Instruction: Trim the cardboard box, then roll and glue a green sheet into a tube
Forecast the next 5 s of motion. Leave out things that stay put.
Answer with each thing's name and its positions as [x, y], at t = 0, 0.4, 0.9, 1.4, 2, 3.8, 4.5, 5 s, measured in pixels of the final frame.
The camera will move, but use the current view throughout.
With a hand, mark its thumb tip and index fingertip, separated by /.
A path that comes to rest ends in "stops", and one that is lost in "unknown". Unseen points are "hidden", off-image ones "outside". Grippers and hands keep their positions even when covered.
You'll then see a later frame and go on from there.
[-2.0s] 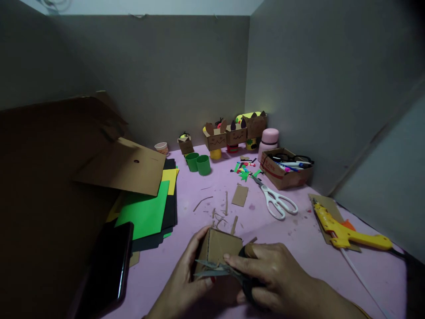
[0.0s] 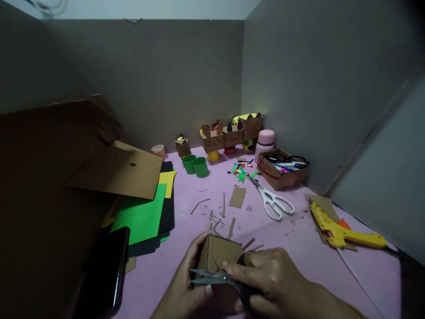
small brown cardboard box: [218, 266] [217, 268] [200, 242] [206, 246] [193, 250] [197, 252] stops
black-handled scissors: [231, 280] [236, 268] [244, 228] [234, 242] [236, 244] [237, 236] stops
left hand: [211, 286]/[209, 236] [210, 281]/[207, 234] [205, 263]/[177, 232] [191, 253]/[185, 240] [182, 254]/[181, 229] [188, 265]/[187, 236] unknown
right hand: [236, 299]/[219, 269] [236, 289]/[220, 254] [240, 229]/[231, 229] [227, 256]/[219, 235] [226, 253]/[228, 244] [231, 255]/[224, 239] [230, 244]/[229, 225] [229, 243]/[230, 229]

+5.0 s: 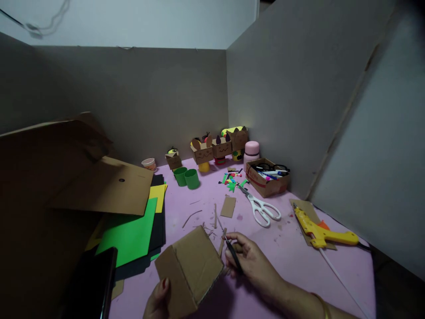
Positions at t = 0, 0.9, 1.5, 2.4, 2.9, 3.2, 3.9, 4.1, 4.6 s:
small brown cardboard box: [189, 270] [177, 258] [177, 258] [180, 259] [189, 265] [192, 267] [188, 264] stops
black-handled scissors: [230, 245] [227, 254] [226, 259] [227, 259] [226, 255] stops
left hand: [172, 282]/[175, 263] [173, 270]/[166, 246] [173, 269]/[167, 246] [177, 268]/[168, 248] [186, 272]/[177, 249] [186, 274]/[182, 252] [184, 272]/[178, 247] [185, 270]/[178, 248] unknown
right hand: [220, 254]/[222, 241] [226, 275]/[219, 259] [227, 280]/[220, 273] [227, 281]/[223, 276] [227, 275]/[219, 263] [228, 274]/[219, 260] [228, 277]/[221, 268] [228, 274]/[225, 275] [229, 273]/[222, 273]

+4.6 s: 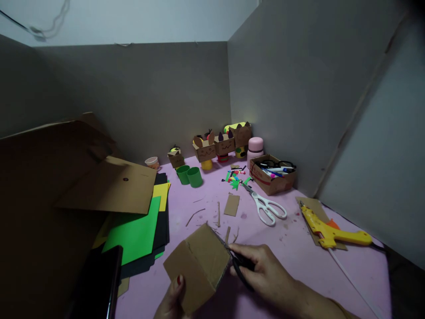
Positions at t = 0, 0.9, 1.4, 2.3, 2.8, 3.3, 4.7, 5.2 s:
small brown cardboard box: [192, 263] [194, 264] [194, 265] [201, 268] [189, 260] [183, 256] [179, 252] [190, 267]
right hand: [232, 273]/[226, 274] [233, 273]/[227, 270] [232, 271]/[224, 263] [240, 269]/[221, 257] [232, 275]/[225, 267] [232, 276]/[225, 269] [228, 276]/[219, 259] [226, 265]/[222, 246]

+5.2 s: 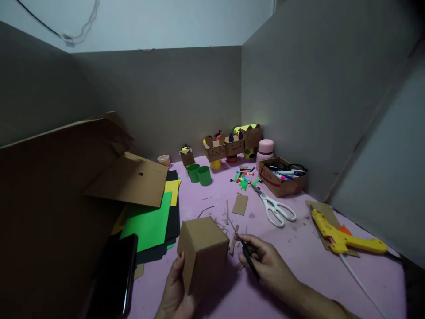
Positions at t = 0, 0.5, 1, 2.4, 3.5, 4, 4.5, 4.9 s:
small brown cardboard box: [203, 255] [223, 285] [223, 276] [203, 274] [201, 276] [204, 277] [205, 278] [207, 279]
black-handled scissors: [244, 246] [242, 241] [243, 238] [241, 256] [242, 257] stops
left hand: [188, 254]/[197, 248] [203, 283]/[215, 246] [215, 298]/[210, 235] [193, 290]/[197, 237] [190, 297]/[196, 238] [192, 300]/[199, 239] [193, 298]/[202, 239] [195, 302]/[203, 239]
right hand: [236, 258]/[232, 240] [244, 258]/[231, 242] [242, 245]/[234, 240] [246, 275]/[234, 255] [246, 279]/[240, 260] [246, 279]/[236, 258] [248, 277]/[243, 266] [249, 278]/[242, 266]

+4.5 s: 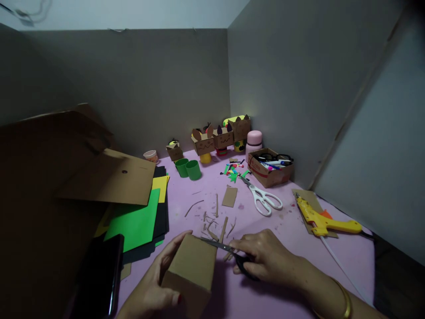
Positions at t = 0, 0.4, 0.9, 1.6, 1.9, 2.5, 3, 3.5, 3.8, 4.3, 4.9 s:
small brown cardboard box: [191, 275] [192, 275] [195, 277] [199, 278] [199, 277] [191, 271] [189, 268] [187, 269] [187, 270] [187, 272] [189, 274]
left hand: [176, 297]/[188, 236] [179, 301]/[190, 236] [180, 303]/[192, 238] [183, 309]/[197, 239] [183, 305]/[197, 239] [177, 295]/[187, 234] [178, 287]/[184, 233] [176, 286]/[182, 232] [175, 287]/[183, 233] [174, 290]/[183, 234] [175, 295]/[186, 235]
right hand: [235, 268]/[231, 258] [236, 269]/[230, 258] [236, 268]/[224, 252] [234, 267]/[227, 259] [232, 268]/[226, 261] [235, 265]/[233, 261] [235, 267]/[236, 262] [237, 271]/[236, 262] [236, 271]/[236, 263] stops

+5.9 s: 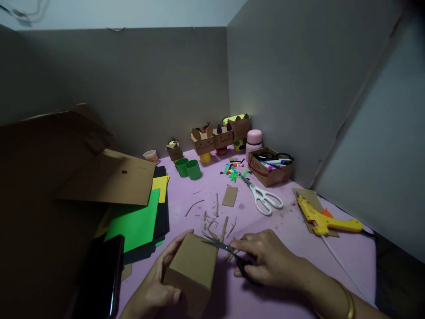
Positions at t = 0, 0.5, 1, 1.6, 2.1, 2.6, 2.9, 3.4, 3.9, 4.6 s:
left hand: [178, 295]/[188, 235] [178, 296]/[189, 237] [179, 298]/[190, 237] [180, 301]/[193, 237] [183, 302]/[196, 237] [182, 307]/[198, 240] stops
right hand: [236, 275]/[232, 259] [236, 272]/[233, 258] [238, 272]/[232, 260] [237, 276]/[234, 263] [238, 276]/[236, 265] stops

